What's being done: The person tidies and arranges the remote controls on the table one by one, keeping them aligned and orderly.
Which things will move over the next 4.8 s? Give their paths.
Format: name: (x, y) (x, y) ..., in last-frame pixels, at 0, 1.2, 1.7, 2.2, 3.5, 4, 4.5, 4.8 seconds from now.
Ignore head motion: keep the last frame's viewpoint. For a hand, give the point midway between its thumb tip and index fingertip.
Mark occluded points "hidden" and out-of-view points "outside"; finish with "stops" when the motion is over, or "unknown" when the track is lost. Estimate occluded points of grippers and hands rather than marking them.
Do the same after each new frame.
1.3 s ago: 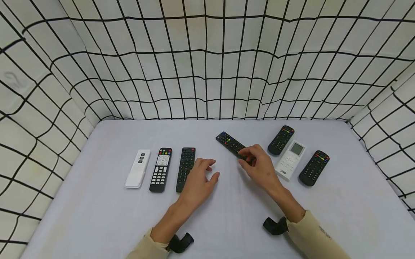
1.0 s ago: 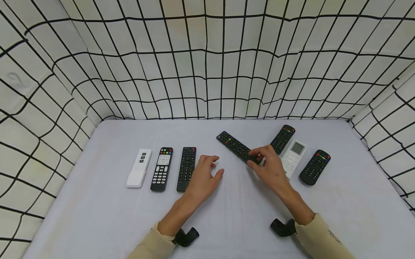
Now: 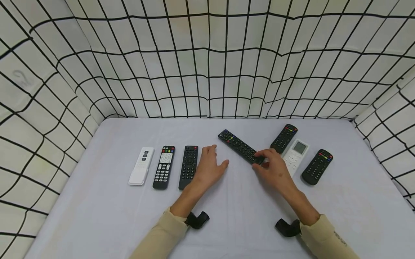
long black remote control: (241, 147) (240, 152) (239, 153) (238, 154) (233, 160) (231, 162) (228, 164) (226, 166)
left hand: (214, 152) (212, 150) (213, 150) (211, 147) stops
right hand: (246, 161) (249, 161) (249, 164) (247, 167) (235, 176) (230, 178) (227, 180) (225, 181)

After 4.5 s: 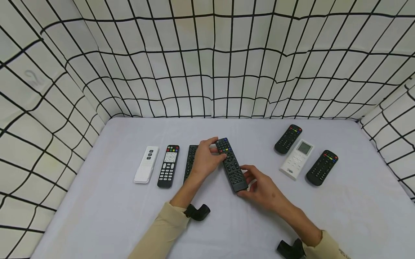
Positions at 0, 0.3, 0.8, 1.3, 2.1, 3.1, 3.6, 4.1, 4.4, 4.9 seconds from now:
long black remote control: (231, 164) (230, 165) (228, 167) (226, 168) (222, 169) (219, 169) stops
right hand: (231, 180) (229, 181) (226, 183) (221, 182) (216, 184) stops

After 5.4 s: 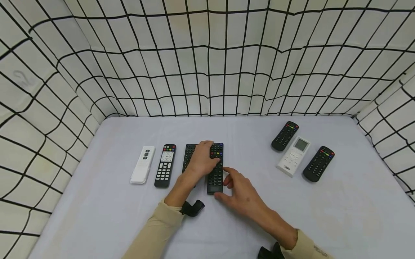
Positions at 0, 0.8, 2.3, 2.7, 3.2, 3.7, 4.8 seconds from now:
left hand: (208, 150) (219, 147) (240, 154) (244, 157) (251, 159) (255, 160) (261, 157)
right hand: (212, 180) (245, 158) (275, 144) (280, 141) (286, 138) (288, 137) (290, 131)

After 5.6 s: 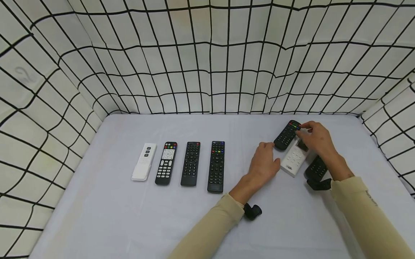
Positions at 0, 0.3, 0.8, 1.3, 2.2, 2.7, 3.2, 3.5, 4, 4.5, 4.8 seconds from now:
short rounded black remote control: (287, 135) (287, 136) (286, 137) (286, 138) (284, 140) (283, 141) (283, 145) (282, 148) (279, 151) (276, 155) (273, 155)
left hand: (267, 151) (266, 149) (266, 148) (267, 146) (268, 150) (270, 153) (271, 157) (271, 159) (270, 163) (266, 167) (264, 167)
right hand: (291, 129) (288, 128) (286, 128) (285, 129) (284, 125) (282, 125) (279, 129) (277, 131) (273, 134) (269, 136) (267, 136)

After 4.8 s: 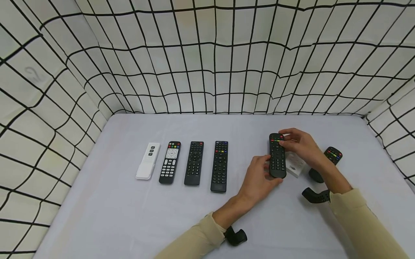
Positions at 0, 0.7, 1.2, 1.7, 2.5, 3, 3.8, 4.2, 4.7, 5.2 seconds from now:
short rounded black remote control: (277, 155) (274, 158) (269, 159) (264, 161) (258, 162) (253, 163) stops
left hand: (268, 167) (265, 169) (260, 170) (255, 172) (249, 173) (244, 173) stops
right hand: (270, 137) (267, 139) (263, 141) (259, 142) (252, 144) (247, 145) (244, 147) stops

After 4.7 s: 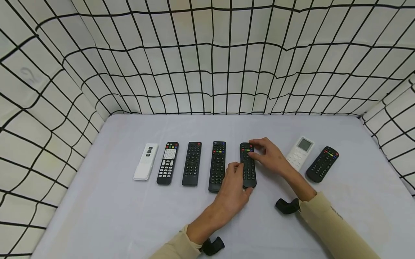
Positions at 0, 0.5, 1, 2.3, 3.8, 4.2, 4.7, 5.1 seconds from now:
left hand: (239, 175) (239, 174) (240, 173) (266, 169) (274, 171) (276, 169) stops
right hand: (242, 148) (241, 147) (243, 146) (280, 137) (295, 140) (296, 142) (295, 144) (295, 145)

